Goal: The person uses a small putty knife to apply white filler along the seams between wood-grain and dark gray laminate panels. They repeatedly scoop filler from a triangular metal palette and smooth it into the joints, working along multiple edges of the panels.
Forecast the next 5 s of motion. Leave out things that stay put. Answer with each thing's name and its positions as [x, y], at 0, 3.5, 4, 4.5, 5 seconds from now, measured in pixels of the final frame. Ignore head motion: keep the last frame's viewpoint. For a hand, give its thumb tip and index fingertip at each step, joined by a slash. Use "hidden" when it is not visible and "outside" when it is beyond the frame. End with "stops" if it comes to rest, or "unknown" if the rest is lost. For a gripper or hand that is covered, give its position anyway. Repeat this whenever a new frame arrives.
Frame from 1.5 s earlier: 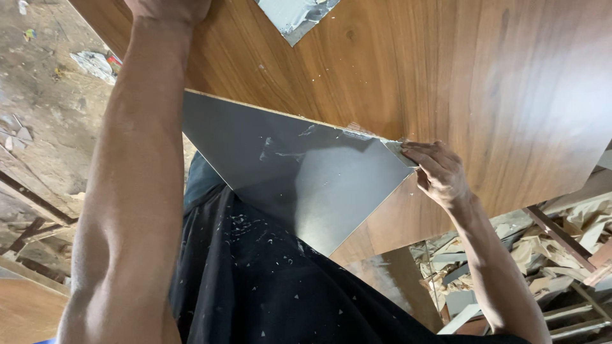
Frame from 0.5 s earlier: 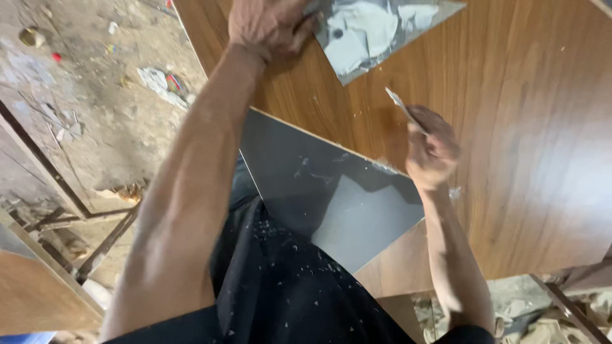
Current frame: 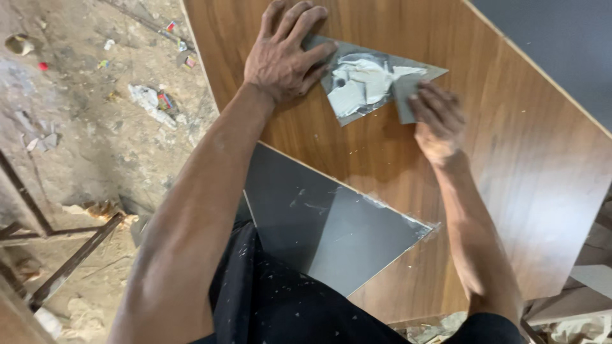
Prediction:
small metal putty knife: [407, 99] [462, 258] [444, 238] [365, 198] [399, 124]
right hand: [417, 105]/[414, 96] [461, 264]/[464, 261] [445, 242]/[448, 239] [378, 206]/[384, 203] [406, 136]/[410, 129]

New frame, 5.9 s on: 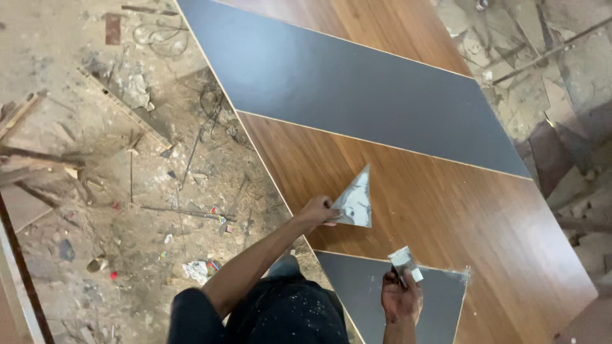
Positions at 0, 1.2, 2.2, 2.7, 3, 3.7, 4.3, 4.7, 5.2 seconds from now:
small metal putty knife: [405, 266] [370, 209] [425, 183] [421, 174] [425, 171] [422, 179] [430, 172] [418, 203] [449, 185]
triangular metal palette with filler: [355, 204] [300, 92] [321, 123] stops
left hand: [342, 214]/[334, 209] [275, 106]/[280, 106] [297, 140]/[293, 136] [296, 138]/[290, 136] stops
right hand: [408, 271]/[409, 263] [371, 210]/[376, 208] [426, 188]/[424, 179] [421, 172]/[422, 172] [425, 167]/[426, 168] [424, 185]/[420, 183] [429, 173]/[428, 173] [428, 202]/[426, 199] [437, 180]/[444, 179]

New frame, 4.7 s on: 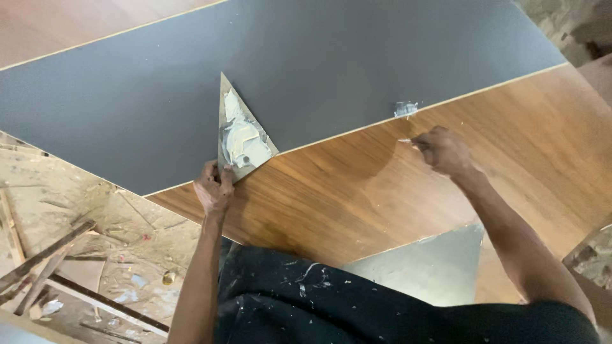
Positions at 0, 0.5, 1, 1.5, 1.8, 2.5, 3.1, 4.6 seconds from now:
small metal putty knife: [412, 142] [446, 102] [446, 100] [471, 108] [472, 107] [470, 104] [449, 111] [483, 99]
triangular metal palette with filler: [243, 137] [244, 137] [245, 134] [245, 136] [244, 139] [264, 152] [270, 154] [246, 146]
left hand: [227, 163]/[222, 162] [227, 163]/[223, 160] [229, 161]/[224, 159] [228, 163]/[223, 162] [229, 166]/[224, 166] [244, 182]/[244, 180] [247, 180]/[247, 182] [225, 169]/[223, 166]
right hand: [424, 137]/[420, 132] [428, 103]/[439, 93] [449, 91]/[448, 82] [475, 103]/[483, 99] [477, 101]/[481, 98] [473, 96]/[478, 98] [456, 97]/[456, 98] [489, 91]/[491, 94]

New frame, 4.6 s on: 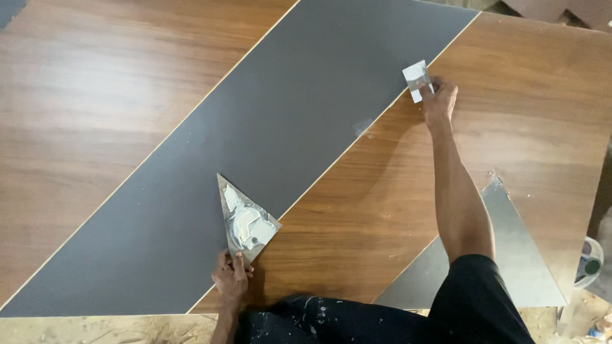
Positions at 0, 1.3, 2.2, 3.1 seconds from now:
small metal putty knife: [418, 81] [261, 225] [140, 252] [21, 321]
triangular metal palette with filler: [247, 222] [83, 229] [62, 251] outside
left hand: [238, 251]/[236, 249] [85, 262]/[96, 256] [72, 288]/[65, 273] outside
right hand: [417, 73]/[422, 73] [263, 236]/[264, 222] [137, 259]/[144, 249] [27, 326]/[17, 316]

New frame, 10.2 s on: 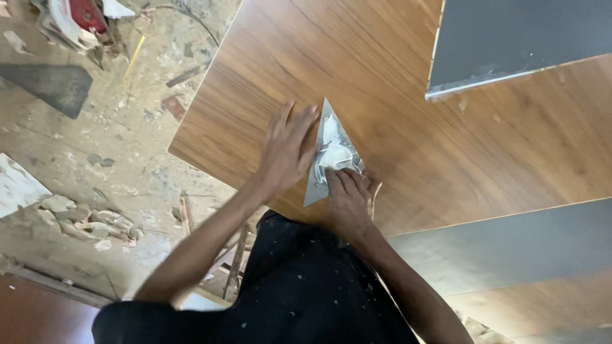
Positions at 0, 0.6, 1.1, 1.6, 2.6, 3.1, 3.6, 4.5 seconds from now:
small metal putty knife: [335, 172] [372, 176] outside [604, 63] outside outside outside outside
left hand: [319, 144]/[316, 106] [300, 179]/[294, 152] outside outside outside outside outside outside
right hand: [334, 187]/[331, 169] [382, 186]/[377, 174] outside outside/[602, 67] outside outside outside outside

